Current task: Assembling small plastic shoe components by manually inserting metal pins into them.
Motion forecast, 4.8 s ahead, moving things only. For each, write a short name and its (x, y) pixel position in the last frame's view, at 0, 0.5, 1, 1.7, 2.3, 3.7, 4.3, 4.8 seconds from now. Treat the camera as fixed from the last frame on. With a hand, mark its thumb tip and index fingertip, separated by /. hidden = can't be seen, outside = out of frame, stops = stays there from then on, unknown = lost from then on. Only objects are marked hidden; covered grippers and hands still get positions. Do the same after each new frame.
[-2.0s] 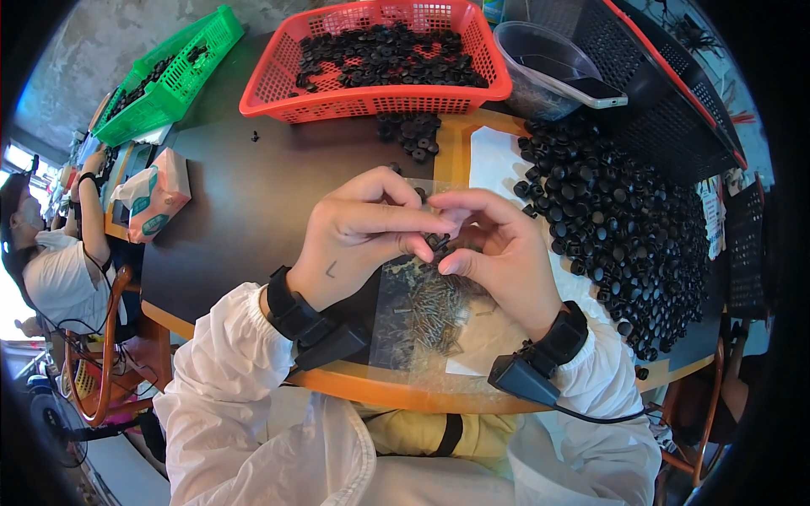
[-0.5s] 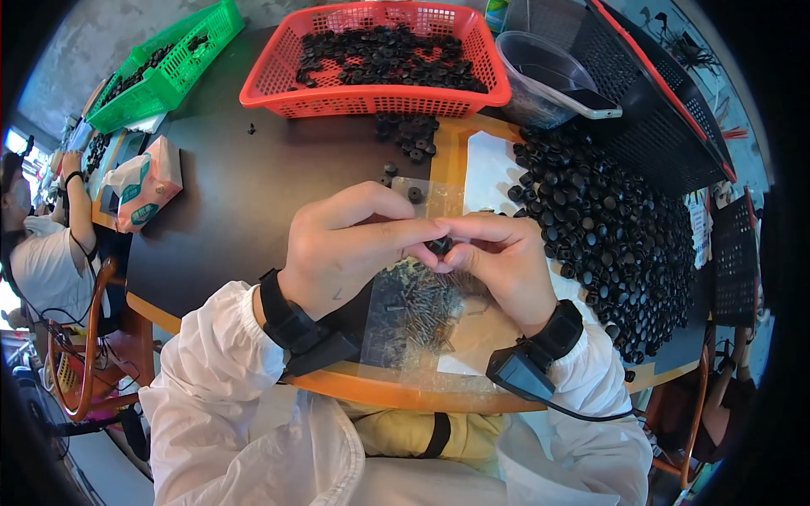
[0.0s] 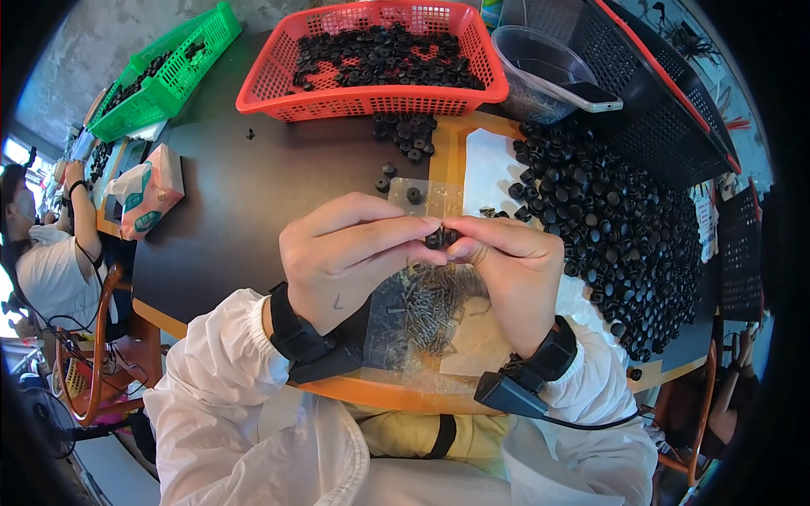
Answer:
black plastic cap assembly: (440, 238) (434, 250) (438, 258) hidden hidden hidden hidden hidden
small black plastic insert: hidden hidden hidden hidden hidden (457, 229) (470, 216) (463, 219)
thin metal pin: hidden hidden hidden hidden hidden (445, 233) (460, 218) (453, 217)
left hand: (418, 255)/(429, 221) (422, 257)/(436, 231) (421, 260)/(441, 246) (408, 213)/(419, 176) (388, 228)/(400, 221) (422, 237)/(436, 225) (406, 197)/(404, 156) (381, 187)/(370, 168)
right hand: (451, 249)/(445, 217) (442, 263)/(422, 219) (444, 270)/(426, 237) (524, 192)/(525, 165) (438, 156)/(443, 139) (456, 244)/(458, 218) (472, 231)/(470, 206) (465, 232)/(463, 206)

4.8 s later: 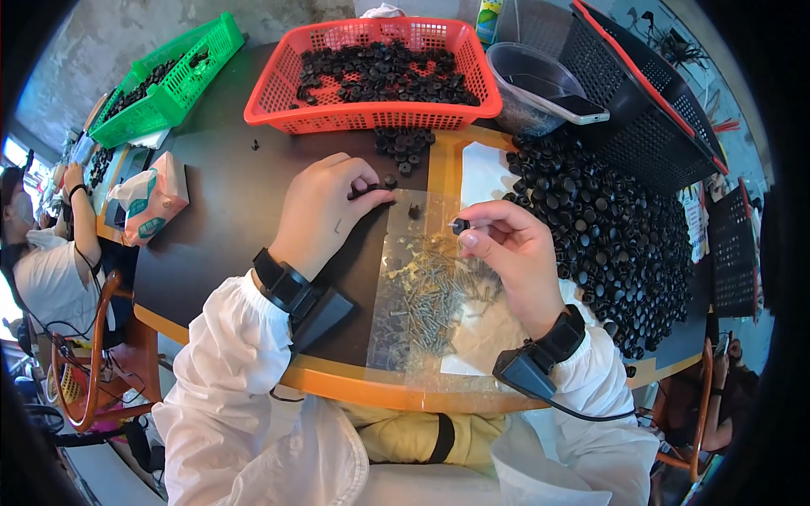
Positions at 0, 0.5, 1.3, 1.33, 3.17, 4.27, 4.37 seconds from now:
round black plastic piece: (359, 187) (392, 186) hidden hidden (374, 141) stops
left hand: (381, 199)/(371, 180) (389, 199)/(393, 178) (369, 163)/(373, 136) (370, 164)/(374, 136) (432, 251)/(438, 220) (437, 248)/(444, 215) (439, 249)/(445, 218)
right hand: (462, 239)/(460, 215) (461, 239)/(458, 219) (454, 241)/(451, 223) (455, 241)/(452, 222) (457, 250)/(460, 226) (464, 254)/(465, 222) (465, 256)/(464, 224)

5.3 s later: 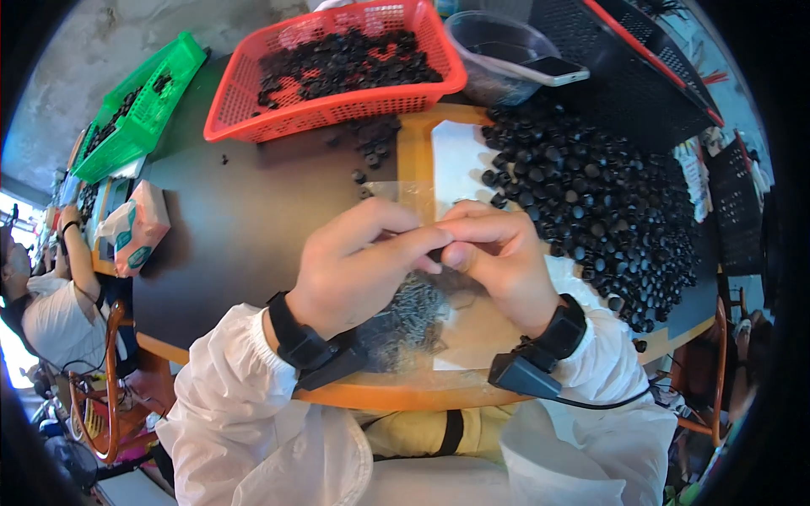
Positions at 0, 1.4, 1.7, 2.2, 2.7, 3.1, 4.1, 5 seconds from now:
small black plastic insert: hidden hidden hidden (395, 202) (448, 197) (436, 214) (450, 195) (427, 217)
thin metal pin: hidden hidden hidden hidden hidden (422, 216) (438, 196) hidden
round black plastic cap: hidden hidden hidden hidden hidden hidden (330, 162) (411, 216)
left hand: (425, 259)/(441, 235) (315, 160)/(337, 133) (324, 169)/(335, 152) (343, 198)/(339, 187) (393, 234)/(394, 223) (401, 220)/(397, 209) (327, 172)/(319, 151) (410, 233)/(404, 197)
right hand: (440, 256)/(426, 236) (412, 167)/(372, 136) (437, 175)/(393, 149) (403, 215)/(394, 190) (447, 216)/(452, 187) (438, 229)/(439, 204) (449, 208)/(450, 184) (428, 232)/(429, 208)

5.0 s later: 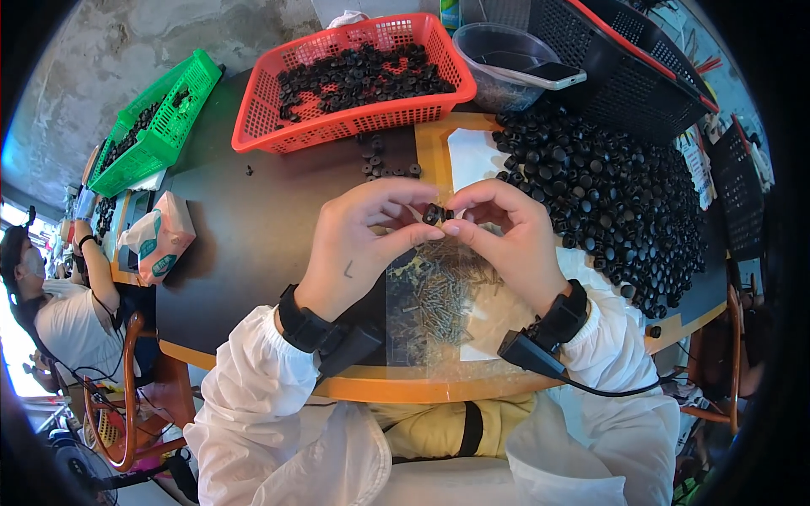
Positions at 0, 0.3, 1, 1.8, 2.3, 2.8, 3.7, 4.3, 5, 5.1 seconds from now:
small black plastic insert: (448, 215) (444, 219) (441, 222) (450, 232) (453, 239) (447, 249) hidden hidden hidden hidden
round black plastic cap: (433, 215) (430, 221) (429, 224) (436, 233) (440, 237) (440, 247) hidden hidden hidden hidden
left hand: (433, 231)/(426, 198) (434, 239)/(426, 206) (435, 245)/(422, 210) (442, 253)/(429, 216) (445, 259)/(436, 220) (442, 268)/(437, 233) (343, 152)/(347, 140) (315, 140)/(317, 138) (408, 298)/(407, 280) (410, 307)/(409, 288)
right hand: (449, 229)/(449, 207) (448, 234)/(448, 211) (443, 235)/(445, 213) (446, 245)/(449, 221) (454, 248)/(465, 234) (452, 256)/(424, 233) (528, 161)/(533, 137) (393, 156)/(379, 145) (392, 147)/(389, 143) (393, 144)/(392, 138)

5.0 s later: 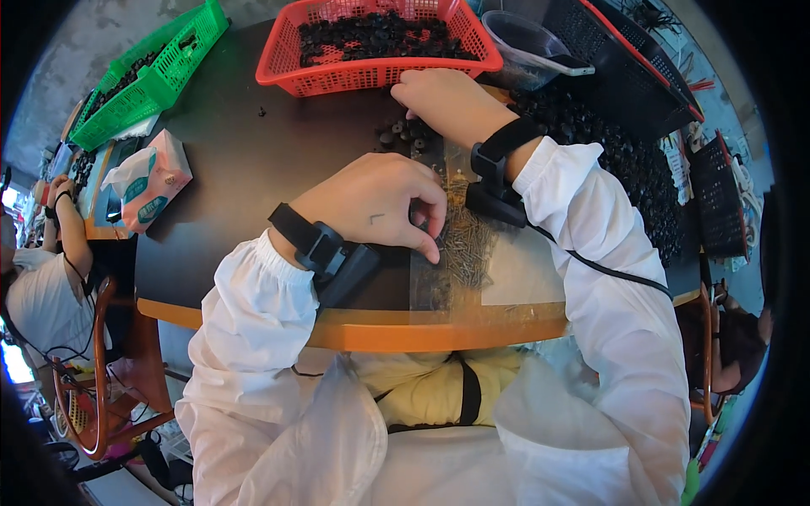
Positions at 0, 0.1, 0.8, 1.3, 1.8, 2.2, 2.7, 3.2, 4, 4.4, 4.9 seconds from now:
hollow black plastic cap: hidden hidden (495, 174) (492, 174) (491, 174) (488, 177) (487, 179) (475, 179) stops
thin metal pin: hidden (440, 252) (471, 171) (464, 154) (442, 162) (425, 169) (406, 177) stops
small black plastic insert: hidden hidden hidden hidden hidden hidden (405, 140) (461, 183) (497, 172) (493, 181) (487, 189)
thin metal pin: hidden hidden hidden hidden hidden hidden hidden hidden hidden (456, 190) (477, 188)
left hand: (432, 245)/(431, 228) (433, 255)/(432, 237) (454, 176)/(457, 165) (451, 169)/(445, 157) (389, 139)/(382, 127) (385, 152)/(370, 136) (403, 153)/(399, 132) (448, 191)/(461, 142) (427, 218)/(434, 204) (438, 202)/(447, 186) (460, 199)/(464, 185)
right hand: (416, 106)/(413, 102) (420, 103)/(419, 97) (499, 190)/(498, 161) (494, 186)/(494, 164) (492, 184)/(492, 165) (490, 188)/(492, 168) (488, 192)/(491, 167) (470, 193)/(473, 157) (493, 186)/(497, 163) (490, 197)/(487, 172) (483, 206)/(486, 180)

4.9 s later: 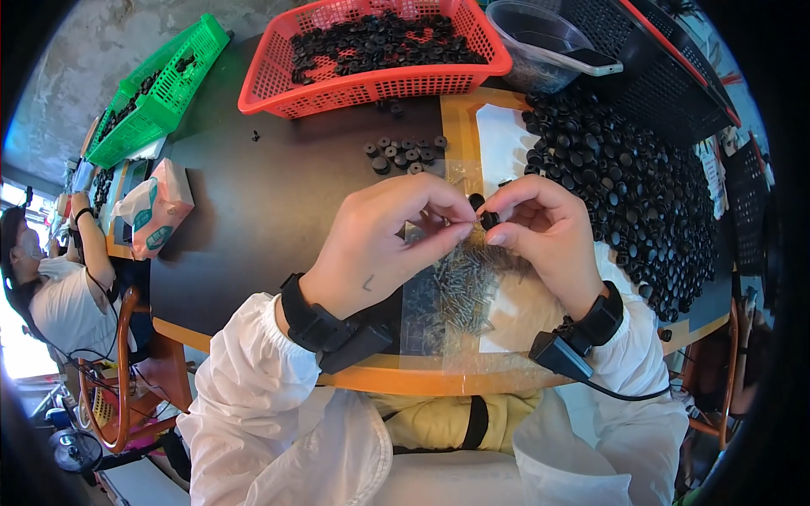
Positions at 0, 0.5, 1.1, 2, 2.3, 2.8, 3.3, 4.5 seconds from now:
small black plastic insert: (490, 220) (484, 229) (513, 191) (487, 218) (486, 217) (484, 220) (494, 232) (495, 244)
thin metal pin: (477, 221) (475, 229) (502, 187) hidden hidden hidden hidden hidden
round black plastic cap: hidden hidden (380, 163) (475, 215) (471, 215) (472, 219) (481, 230) (490, 248)
left hand: (457, 233)/(460, 218) (461, 240)/(458, 209) (369, 166)/(368, 145) (460, 230)/(464, 193) (459, 227)/(456, 195) (461, 232)/(454, 204) (466, 238)/(466, 217) (475, 266)/(487, 218)
right hand: (485, 240)/(489, 209) (483, 247)/(485, 220) (522, 197)/(509, 180) (483, 237)/(487, 207) (482, 235)/(486, 205) (481, 239)/(485, 207) (485, 250)/(498, 223) (485, 259)/(472, 223)

